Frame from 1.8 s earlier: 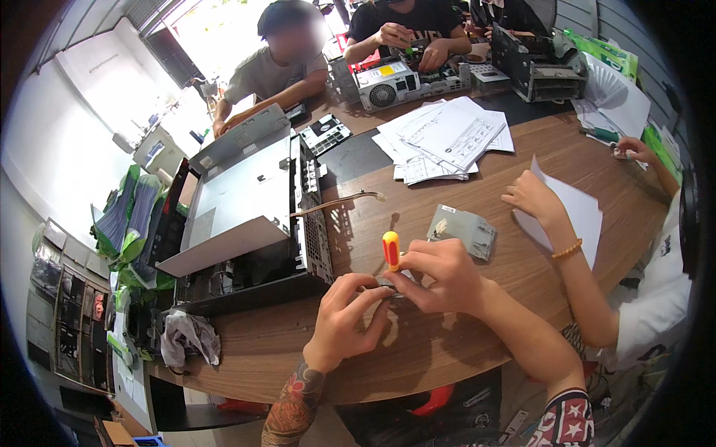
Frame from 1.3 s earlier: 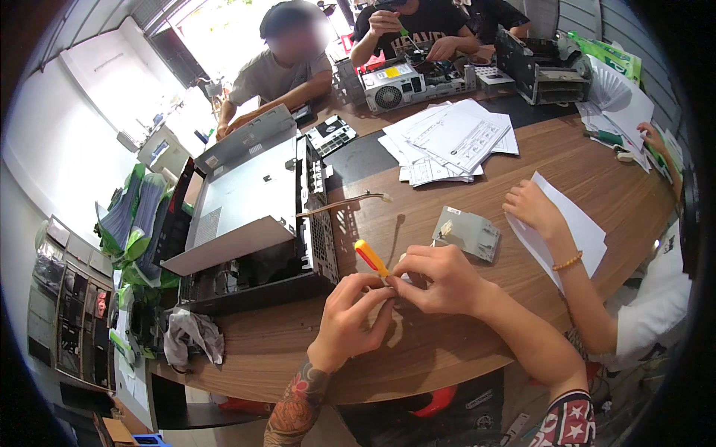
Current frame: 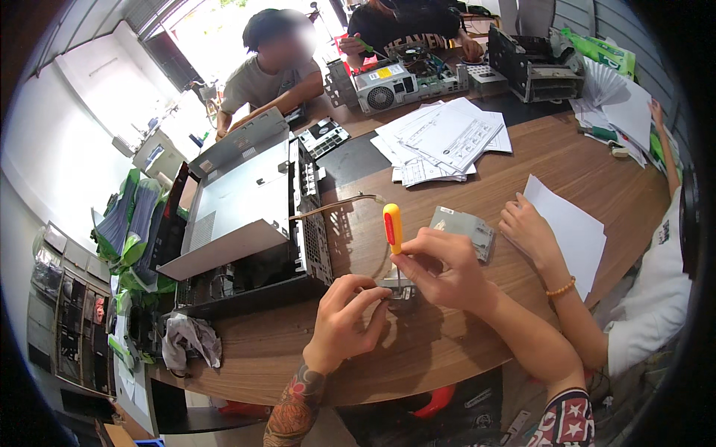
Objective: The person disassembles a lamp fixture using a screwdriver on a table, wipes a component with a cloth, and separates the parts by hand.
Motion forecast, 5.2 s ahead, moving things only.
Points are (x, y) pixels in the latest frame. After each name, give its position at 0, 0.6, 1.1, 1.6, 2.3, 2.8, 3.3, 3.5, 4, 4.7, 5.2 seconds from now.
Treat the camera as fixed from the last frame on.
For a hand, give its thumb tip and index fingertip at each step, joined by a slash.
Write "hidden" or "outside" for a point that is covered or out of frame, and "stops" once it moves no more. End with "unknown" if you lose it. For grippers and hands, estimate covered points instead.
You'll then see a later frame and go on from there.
yellow and red screwdriver: (395, 244) (391, 247) (382, 253) (382, 251) (391, 240) (403, 231) (398, 233) (393, 235) (376, 249) (402, 239) (407, 232)
small projector lamp with wires: (397, 289) (396, 288) (394, 291) (394, 289) (398, 288) (399, 286) (398, 286) (398, 287) (383, 282) (399, 276) (398, 287)
right hand: (396, 261)/(403, 254) (394, 263)/(399, 258) (389, 273)/(393, 266) (389, 271)/(393, 265) (394, 260)/(396, 256) (399, 252)/(399, 251) (396, 254)/(396, 254) (395, 255)/(395, 258) (387, 275)/(389, 270) (400, 270)/(407, 269) (406, 266)/(410, 273)

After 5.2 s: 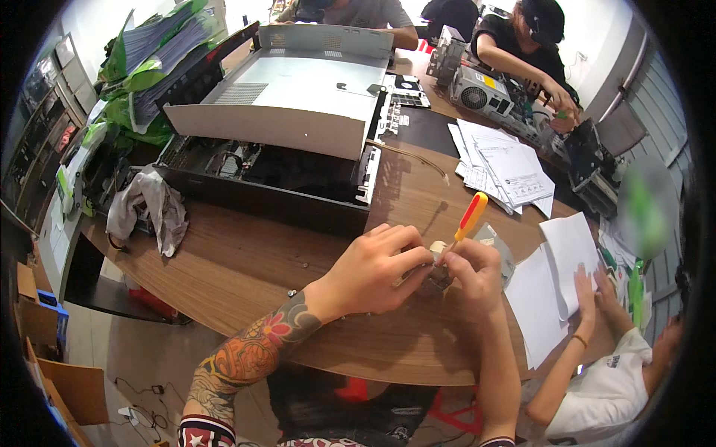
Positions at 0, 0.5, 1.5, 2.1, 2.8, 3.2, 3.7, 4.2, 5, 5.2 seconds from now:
yellow and red screwdriver: (464, 227) (476, 232) (413, 193) (404, 186) (434, 223) (495, 243) (522, 269) (456, 245) (568, 239) (567, 237)
small projector lamp with wires: (436, 272) (436, 274) hidden hidden (418, 254) (456, 267) (481, 281) (411, 278) (425, 275) (426, 270)
left hand: (423, 270)/(423, 262) (415, 280)/(420, 267) (382, 252)/(392, 244) (368, 236)/(366, 236) (391, 267)/(403, 261) (441, 301)/(443, 286) (454, 298)/(459, 279) (395, 278)/(407, 264) (402, 285)/(413, 269) (400, 284)/(412, 269)
right hand: (446, 256)/(443, 264) (446, 248)/(442, 256) (402, 237)/(402, 240) (393, 227)/(391, 228) (419, 254)/(424, 251) (462, 265)/(462, 267) (478, 271)/(479, 277) (421, 258)/(429, 259) (554, 235)/(549, 248) (553, 236)/(549, 247)

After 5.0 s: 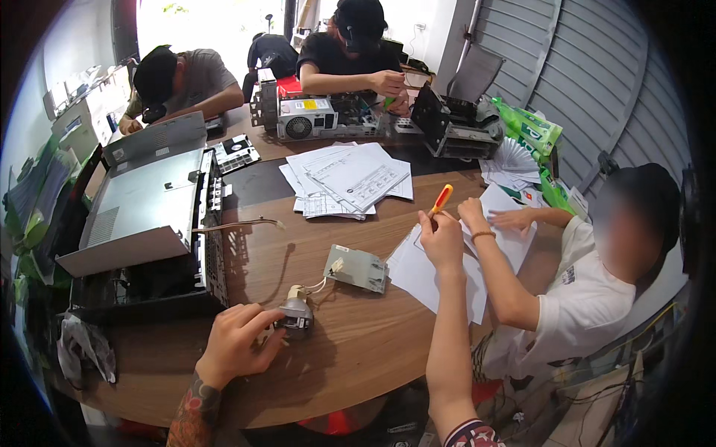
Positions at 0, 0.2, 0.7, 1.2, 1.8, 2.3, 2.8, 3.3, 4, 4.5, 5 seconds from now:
yellow and red screwdriver: (437, 207) (438, 205) (432, 203) (435, 215) (438, 211) (438, 207) (434, 211) (435, 208) (449, 217) (444, 206) (439, 197)
right hand: (420, 212)/(424, 224) (421, 213)/(425, 223) (417, 217)/(425, 232) (419, 217)/(420, 219) (422, 224)/(425, 231) (421, 224)/(426, 232) (414, 227)/(420, 235) (417, 224)/(415, 228) (417, 225)/(433, 241) (419, 228)/(427, 236) (409, 223)/(421, 232)

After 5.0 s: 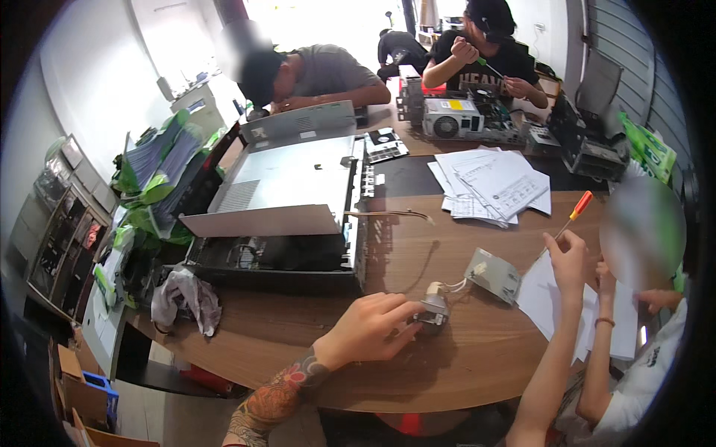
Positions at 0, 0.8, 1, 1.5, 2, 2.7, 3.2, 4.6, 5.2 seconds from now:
yellow and red screwdriver: (574, 215) (527, 228) (524, 229) (522, 233) (522, 233) (502, 240) (489, 257) (453, 247) (465, 249)
crumpled grey cloth: (185, 299) (185, 299) (185, 299) (185, 299) (185, 299) (185, 299) (185, 299) (160, 282) (171, 281)
left hand: (415, 326)/(421, 309) (414, 326)/(416, 307) (414, 324)/(415, 306) (415, 325)/(416, 307) (414, 323)/(415, 305) (418, 324)/(419, 306) (433, 327)/(432, 310) (155, 287)/(144, 279) (139, 270)/(132, 274)
right hand: (544, 237)/(553, 249) (485, 244)/(487, 250) (484, 245)/(486, 253) (483, 248)/(484, 255) (481, 248)/(481, 255) (468, 257)/(472, 259) (468, 270)/(473, 270) (438, 266)/(448, 270) (442, 268)/(451, 271)

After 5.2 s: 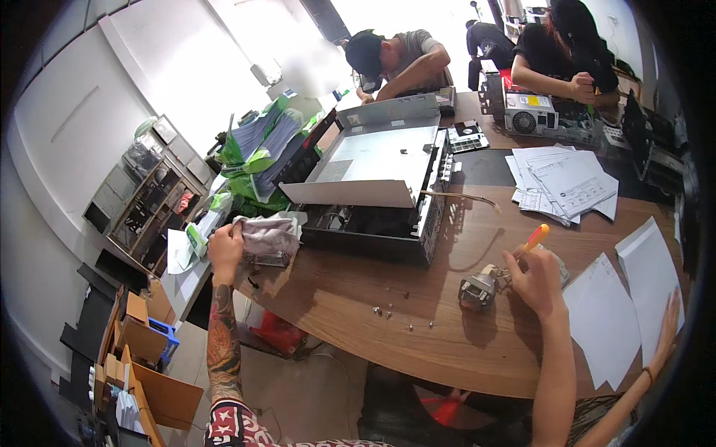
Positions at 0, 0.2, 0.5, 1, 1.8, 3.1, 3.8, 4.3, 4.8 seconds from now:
yellow and red screwdriver: (530, 242) (538, 243) (538, 242) hidden hidden (553, 252) (540, 263) (515, 252) (510, 249)
crumpled grey cloth: (266, 236) (255, 238) (241, 223) (603, 268) (611, 287) (245, 224) (293, 239) (281, 237) (270, 235)
left hand: (239, 223)/(232, 226) (235, 217)/(213, 217) (214, 198)/(200, 183) (596, 247)/(591, 213) (609, 270)/(608, 248) (235, 211)/(223, 206) (299, 243)/(300, 238) (276, 232)/(277, 223) (270, 236)/(270, 228)
right hand: (506, 256)/(515, 261) (514, 257)/(523, 262) (514, 257)/(520, 260) (516, 262)/(521, 254) (517, 248)/(533, 227) (526, 255)/(531, 261) (512, 269)/(520, 275) (499, 257)/(507, 267) (491, 255)/(500, 263)

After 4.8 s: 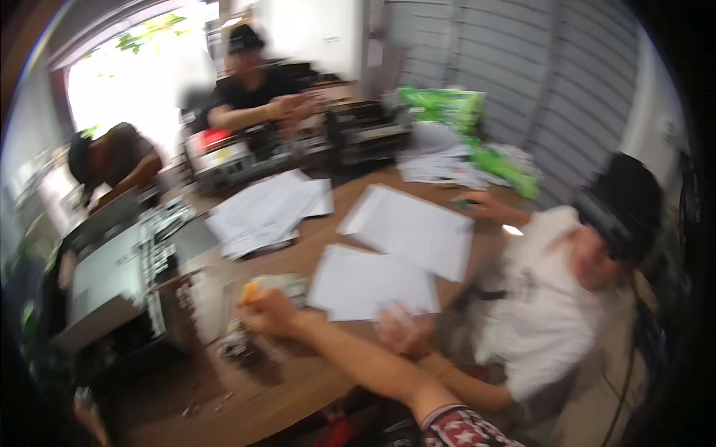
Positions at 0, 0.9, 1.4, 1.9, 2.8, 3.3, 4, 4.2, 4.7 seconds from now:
yellow and red screwdriver: (248, 295) (264, 277) (267, 273) (257, 284) (274, 272) (291, 271) (283, 269) (285, 277) (300, 280)
small projector lamp with wires: (236, 343) (236, 343) (236, 343) (236, 343) (244, 344) (230, 331) (235, 320) (235, 322) (247, 319)
left hand: (85, 398)/(80, 390) (96, 395)/(82, 390) (92, 398)/(77, 391) (93, 403)/(77, 392) (267, 355)/(236, 320) (244, 345)/(230, 317) (245, 344)/(243, 322) (250, 346)/(245, 324) (253, 341)/(253, 325)
right hand: (236, 310)/(250, 311) (255, 299)/(265, 301) (244, 299)/(256, 299) (243, 306)/(256, 306) (249, 286)/(258, 293) (256, 281)/(260, 286) (258, 282)/(265, 289) (263, 291)/(267, 293) (274, 306)/(273, 305)

